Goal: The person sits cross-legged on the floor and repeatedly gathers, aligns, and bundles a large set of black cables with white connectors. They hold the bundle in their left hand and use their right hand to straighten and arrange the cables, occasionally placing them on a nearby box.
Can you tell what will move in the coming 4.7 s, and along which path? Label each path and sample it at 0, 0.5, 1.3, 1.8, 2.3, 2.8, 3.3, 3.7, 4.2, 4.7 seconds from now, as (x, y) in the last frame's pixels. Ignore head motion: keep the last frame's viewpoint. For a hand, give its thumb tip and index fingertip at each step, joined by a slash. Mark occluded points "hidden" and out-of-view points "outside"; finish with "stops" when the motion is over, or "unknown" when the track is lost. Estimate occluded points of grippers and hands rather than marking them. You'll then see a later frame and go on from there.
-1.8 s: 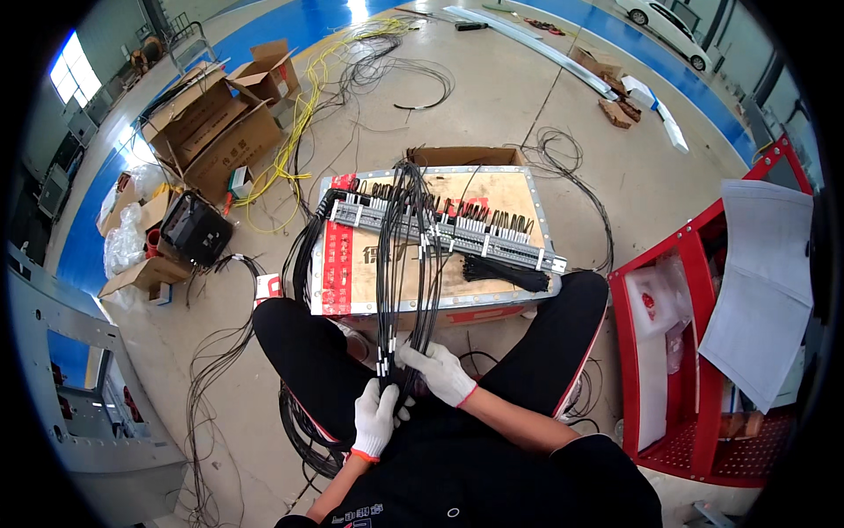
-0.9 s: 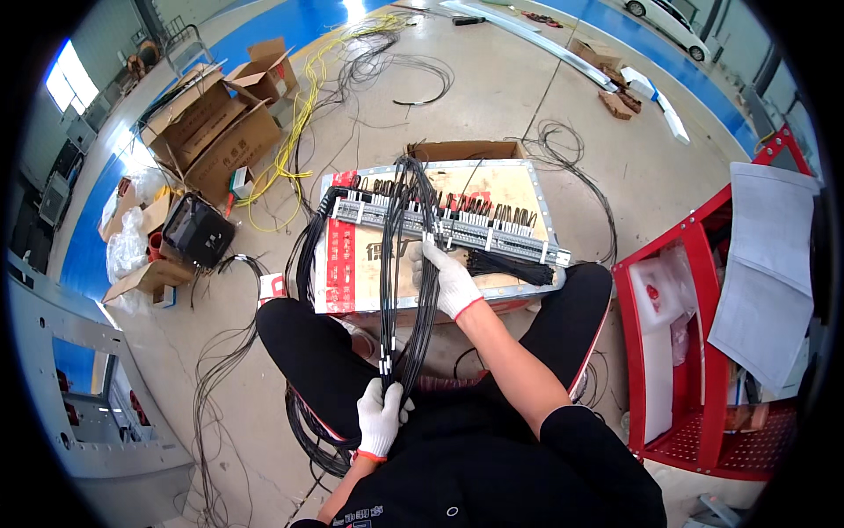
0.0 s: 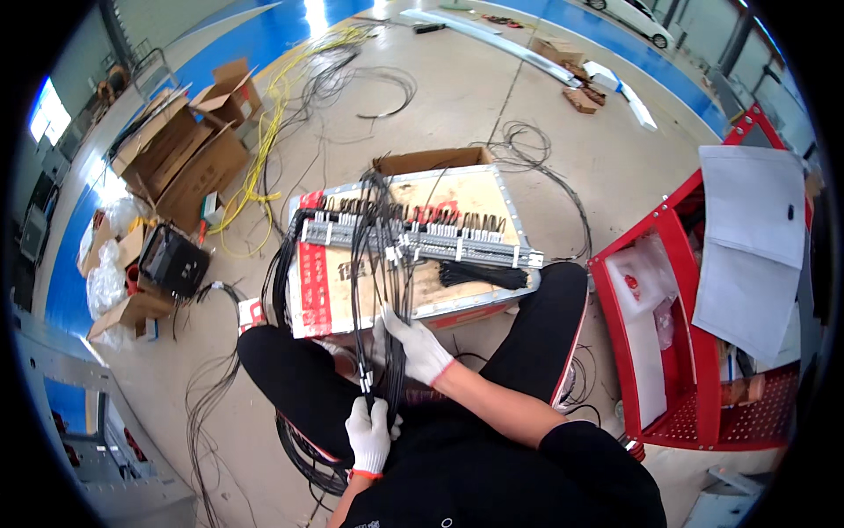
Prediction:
bundle of black cables with white connectors: (390, 356) (357, 303) (386, 256) (397, 296) (392, 360) stops
left hand: (379, 400)/(384, 409) (376, 397)/(368, 389) (396, 379)/(393, 373) (389, 384)/(396, 387) (367, 401)/(375, 407) (379, 399)/(384, 403) (370, 400)/(380, 406) (377, 401)/(385, 409) (382, 399)/(394, 402) (372, 403)/(375, 407)
right hand: (387, 311)/(380, 324) (358, 299)/(347, 307) (365, 392)/(378, 393) (373, 390)/(385, 392) (378, 381)/(376, 383) (387, 246)/(382, 255) (386, 375)/(378, 383) (379, 269)/(373, 278) (381, 392)/(379, 394) (376, 392)/(378, 392)

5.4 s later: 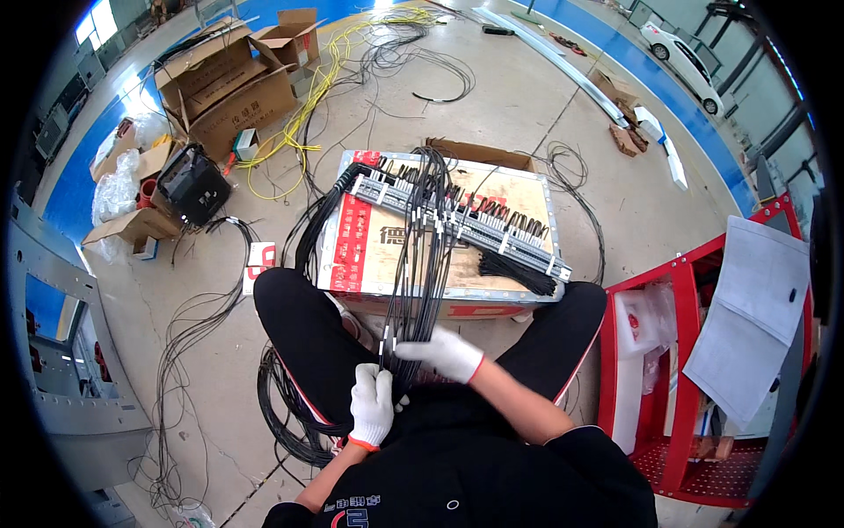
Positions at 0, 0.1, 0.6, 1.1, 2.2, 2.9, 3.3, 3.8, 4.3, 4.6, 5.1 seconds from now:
bundle of black cables with white connectors: (410, 323) (415, 325) (407, 331) (414, 321) (409, 309) (452, 307) (464, 314) (441, 327) (420, 327) (421, 335) (401, 330)
left hand: (384, 371)/(384, 376) (384, 370)/(385, 376) (388, 371)/(389, 374) (392, 372)/(390, 376) (408, 399)/(415, 406) (423, 407)/(428, 411) (416, 383)/(422, 396) (414, 384)/(421, 385) (382, 384)/(396, 395) (385, 402)/(393, 410) (369, 399)/(381, 407)
right hand: (398, 345)/(390, 338) (396, 353)/(389, 349) (406, 269)/(398, 272) (394, 341)/(389, 348) (383, 382)/(376, 371) (465, 106)/(453, 97) (513, 175)/(518, 170) (458, 302)/(450, 294) (461, 258)/(441, 264) (469, 267)/(465, 276) (447, 252)/(455, 241)

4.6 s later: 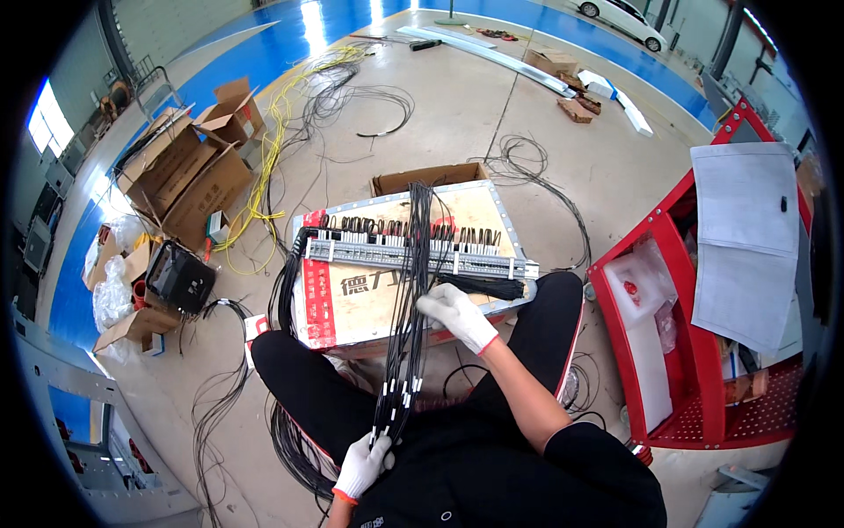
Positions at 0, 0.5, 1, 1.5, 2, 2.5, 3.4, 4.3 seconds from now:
bundle of black cables with white connectors: (401, 370) (381, 370) (384, 371) (394, 366) (403, 367) (406, 332) (397, 375) (392, 375)
left hand: (386, 438)/(397, 443) (371, 438)/(386, 443) (377, 439)/(388, 442) (395, 430)/(403, 436) (396, 414)/(404, 424) (402, 373)/(407, 386) (383, 430)/(391, 439) (377, 425)/(391, 435)
right hand: (427, 296)/(430, 303) (402, 288)/(410, 274) (405, 246)/(408, 225) (400, 252)/(390, 248) (401, 352)/(391, 351) outside (466, 242)/(477, 237) (417, 339)/(412, 336)

